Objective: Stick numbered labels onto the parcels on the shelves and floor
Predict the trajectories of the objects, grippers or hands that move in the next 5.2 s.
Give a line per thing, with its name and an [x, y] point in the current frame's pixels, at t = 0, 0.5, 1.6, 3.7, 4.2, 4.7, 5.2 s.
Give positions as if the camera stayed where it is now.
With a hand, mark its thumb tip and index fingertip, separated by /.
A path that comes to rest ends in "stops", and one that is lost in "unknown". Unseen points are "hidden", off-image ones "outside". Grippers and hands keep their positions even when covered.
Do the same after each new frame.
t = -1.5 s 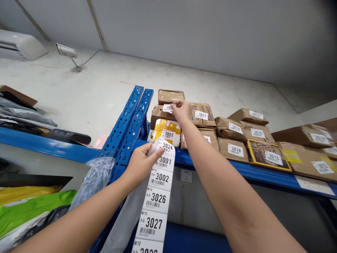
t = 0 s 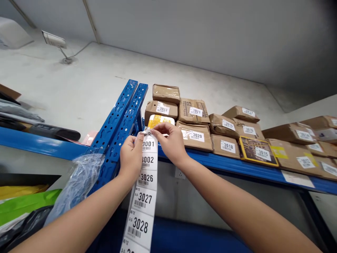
strip of numbered labels: [143, 191] [152, 173] [136, 176] hidden hidden hidden hidden
white label 3024: [150, 133] [145, 109] hidden hidden hidden hidden hidden
left hand: [144, 133]/[142, 144] [147, 110]/[146, 113] [143, 126]/[130, 136] unknown
right hand: [152, 130]/[153, 131] [148, 104]/[149, 106] [163, 95]/[158, 94] unknown

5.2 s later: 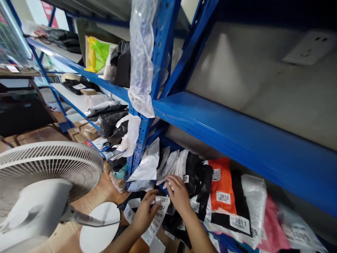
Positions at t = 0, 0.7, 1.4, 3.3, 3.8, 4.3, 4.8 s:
strip of numbered labels: [155, 219] [163, 197] [162, 202] [158, 216] [163, 207] [157, 208] [154, 212]
left hand: [161, 201]/[161, 202] [165, 194]/[166, 195] [167, 193]/[167, 192] [162, 190]/[158, 200] [170, 197]/[170, 196] [166, 193]/[165, 197] [162, 187]/[162, 192]
right hand: [168, 184]/[164, 181] [169, 174]/[168, 174] [172, 178]/[168, 174] [173, 175]/[169, 176] [171, 176]/[169, 178] [174, 176]/[170, 172] [173, 177]/[167, 173]

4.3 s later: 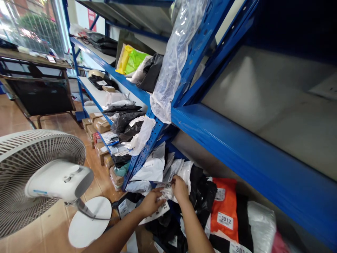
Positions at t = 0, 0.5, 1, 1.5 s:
left hand: [166, 200]/[164, 203] [164, 193]/[162, 198] [166, 197]/[166, 199] [167, 200]/[167, 199]

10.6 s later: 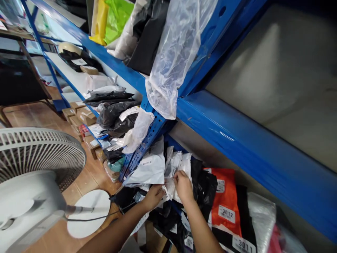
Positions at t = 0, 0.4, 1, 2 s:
left hand: [167, 191]/[168, 186] [166, 195]/[168, 197] [165, 197]/[169, 195] [166, 184]/[165, 186]
right hand: [177, 177]/[173, 178] [178, 174]/[172, 167] [178, 170]/[171, 163] [170, 180]/[168, 183]

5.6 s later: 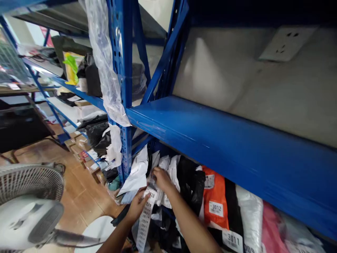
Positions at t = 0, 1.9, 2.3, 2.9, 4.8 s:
strip of numbered labels: [145, 219] [147, 221] [147, 226] [147, 216] [143, 211]
left hand: [150, 193]/[151, 191] [151, 181]/[148, 185] [151, 182]/[148, 187] [149, 192]/[148, 193] [146, 177]/[144, 178]
right hand: [155, 177]/[150, 176] [150, 181]/[150, 180] [152, 179]/[151, 179] [152, 176]/[150, 176] [148, 169]/[145, 170]

